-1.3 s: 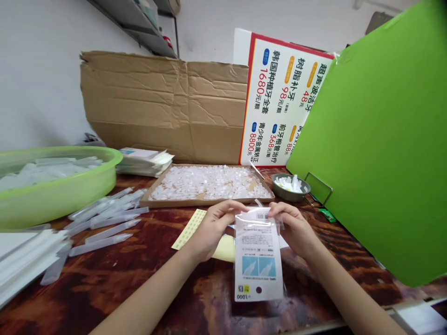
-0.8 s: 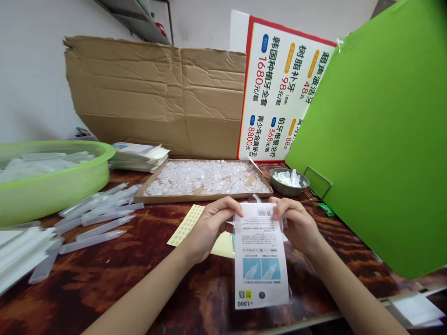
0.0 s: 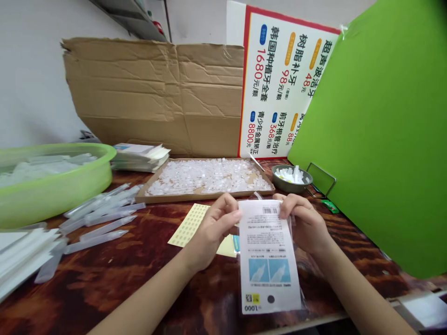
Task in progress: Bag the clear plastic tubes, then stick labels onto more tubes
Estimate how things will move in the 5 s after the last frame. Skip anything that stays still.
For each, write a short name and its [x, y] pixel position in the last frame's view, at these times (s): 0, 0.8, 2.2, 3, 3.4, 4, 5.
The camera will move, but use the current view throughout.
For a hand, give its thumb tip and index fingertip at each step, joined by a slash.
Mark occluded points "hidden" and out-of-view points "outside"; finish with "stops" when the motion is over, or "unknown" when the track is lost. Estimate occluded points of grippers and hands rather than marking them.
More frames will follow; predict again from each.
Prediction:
clear bag with printed card and tubes: [269, 256] [286, 253] [266, 224] [257, 229] [249, 230] [245, 231] hidden
left hand: [241, 211]/[232, 216] [259, 223]/[256, 234] [250, 213]/[239, 229] [228, 188]/[239, 198] [253, 212]/[246, 214] [242, 200]/[242, 217] [193, 225]/[197, 225]
right hand: [284, 212]/[287, 221] [287, 202]/[288, 205] [272, 202]/[267, 207] [268, 207]/[265, 212] [265, 214]/[259, 218] [262, 213]/[257, 218] [273, 210]/[274, 203]

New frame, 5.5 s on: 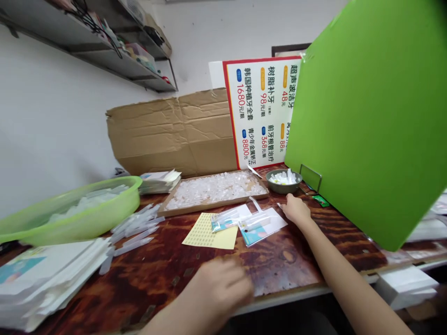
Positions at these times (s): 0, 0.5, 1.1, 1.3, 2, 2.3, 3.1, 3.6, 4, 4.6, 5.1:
clear bag with printed card and tubes: [263, 226] [259, 231] [249, 206] [239, 214] [262, 241] [264, 245] [268, 246] [269, 246] [273, 245] [272, 248] [270, 248]
thin white adhesive backing strip: hidden [282, 214] [241, 189] [229, 181] [264, 197] hidden hidden hidden hidden [364, 132] [295, 162]
left hand: [258, 260]/[256, 267] [261, 219]/[261, 215] [254, 208]/[252, 199] [230, 197]/[236, 197] [259, 210]/[252, 200] [261, 212]/[257, 199] [260, 213]/[255, 198] [263, 212]/[257, 196] [265, 212]/[260, 196] [267, 216]/[264, 209] [266, 217]/[265, 209]
right hand: [283, 204]/[284, 201] [278, 196]/[276, 198] [283, 187]/[283, 191] [278, 184]/[280, 187] [270, 187]/[268, 186] [258, 201]/[255, 201] [258, 200]/[256, 203] [260, 199]/[257, 200] [261, 197]/[260, 202] [343, 143]/[319, 144] [301, 153]/[296, 158]

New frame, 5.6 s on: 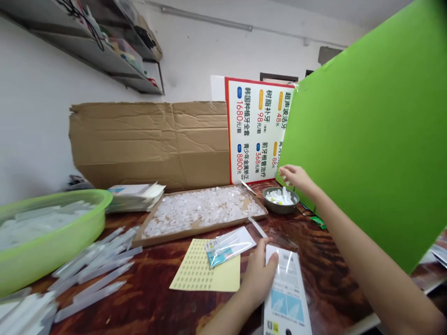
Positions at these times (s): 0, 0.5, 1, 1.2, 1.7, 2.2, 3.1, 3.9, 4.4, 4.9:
clear bag with printed card and tubes: [285, 292] [289, 293] [291, 293] [291, 293] [284, 286] [268, 263] [261, 260] [266, 258] [269, 260] [277, 263]
thin white adhesive backing strip: [291, 177] [285, 171] [279, 166] [276, 168] hidden hidden hidden hidden hidden hidden
left hand: [276, 253]/[273, 241] [277, 254]/[275, 241] [277, 257]/[276, 243] [277, 255]/[276, 242] [276, 249]/[270, 233] [258, 226]/[257, 226] [254, 225]/[250, 219] [249, 228]/[249, 225] [248, 227]/[246, 229] [250, 227]/[250, 231]
right hand: [279, 170]/[278, 172] [276, 164]/[276, 170] [279, 165]/[280, 169] [279, 160]/[278, 165] [285, 162]/[283, 166] [262, 222]/[257, 225] [263, 225]/[257, 219] [274, 223]/[272, 223] [278, 225]/[277, 230] [282, 225]/[283, 231]

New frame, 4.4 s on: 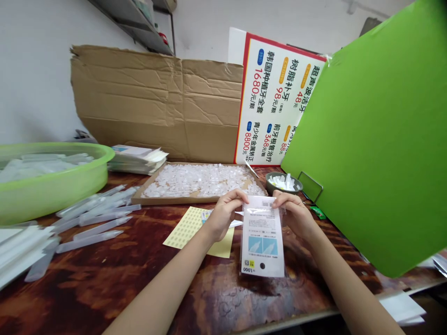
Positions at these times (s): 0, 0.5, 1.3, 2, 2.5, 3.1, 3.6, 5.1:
clear bag with printed card and tubes: [263, 235] [271, 240] [264, 222] [278, 231] [265, 231] [268, 237] [268, 238] [261, 217]
left hand: [246, 202]/[245, 204] [249, 201]/[249, 206] [266, 208]/[264, 202] [280, 222]/[279, 217] [260, 205]/[258, 204] [258, 203]/[258, 198] [251, 201]/[251, 202] [265, 208]/[263, 199]
right hand: [278, 205]/[276, 210] [283, 207]/[283, 211] [281, 197]/[278, 196] [295, 185]/[296, 191] [266, 205]/[262, 202] [267, 204]/[265, 196] [281, 204]/[279, 204] [276, 199]/[270, 193]

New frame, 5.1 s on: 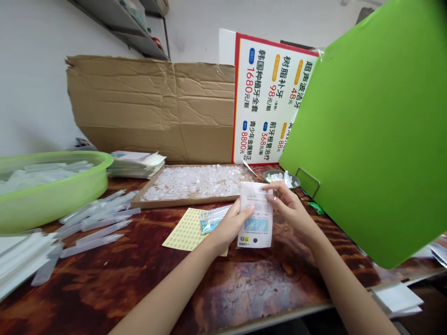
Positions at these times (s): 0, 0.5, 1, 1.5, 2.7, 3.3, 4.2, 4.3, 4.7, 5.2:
clear bag with printed card and tubes: [256, 215] [258, 223] [265, 234] [259, 234] [261, 237] [257, 241] [263, 239] [265, 240] [267, 242] [272, 235]
left hand: [259, 207]/[258, 198] [263, 209]/[260, 202] [270, 219]/[268, 217] [253, 201]/[256, 205] [248, 205]/[247, 202] [251, 206]/[252, 201] [245, 202]/[246, 206] [245, 203]/[246, 207] [245, 203]/[246, 209] [244, 194]/[239, 204]
right hand: [269, 197]/[264, 191] [270, 193]/[267, 197] [310, 178]/[300, 182] [258, 209]/[253, 207] [265, 202]/[262, 198] [262, 209]/[255, 204] [276, 205]/[277, 207] [277, 205]/[279, 210] [279, 205]/[283, 214] [284, 202]/[290, 210]

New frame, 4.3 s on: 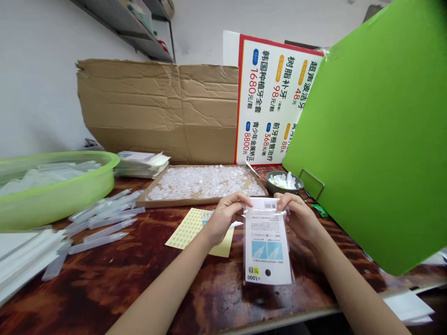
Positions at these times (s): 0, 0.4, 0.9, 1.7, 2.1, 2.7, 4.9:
clear bag with printed card and tubes: [267, 241] [269, 243] [274, 237] [271, 225] [271, 221] [275, 220] hidden
left hand: [247, 204]/[248, 208] [247, 204]/[248, 210] [246, 195]/[241, 205] [260, 209]/[256, 216] [260, 208]/[258, 212] [263, 229]/[258, 224] [192, 264]/[195, 242]
right hand: [280, 206]/[282, 211] [281, 206]/[285, 216] [287, 203]/[292, 212] [261, 206]/[274, 188] [278, 190]/[274, 194] [275, 198]/[276, 204] [258, 216]/[249, 211]

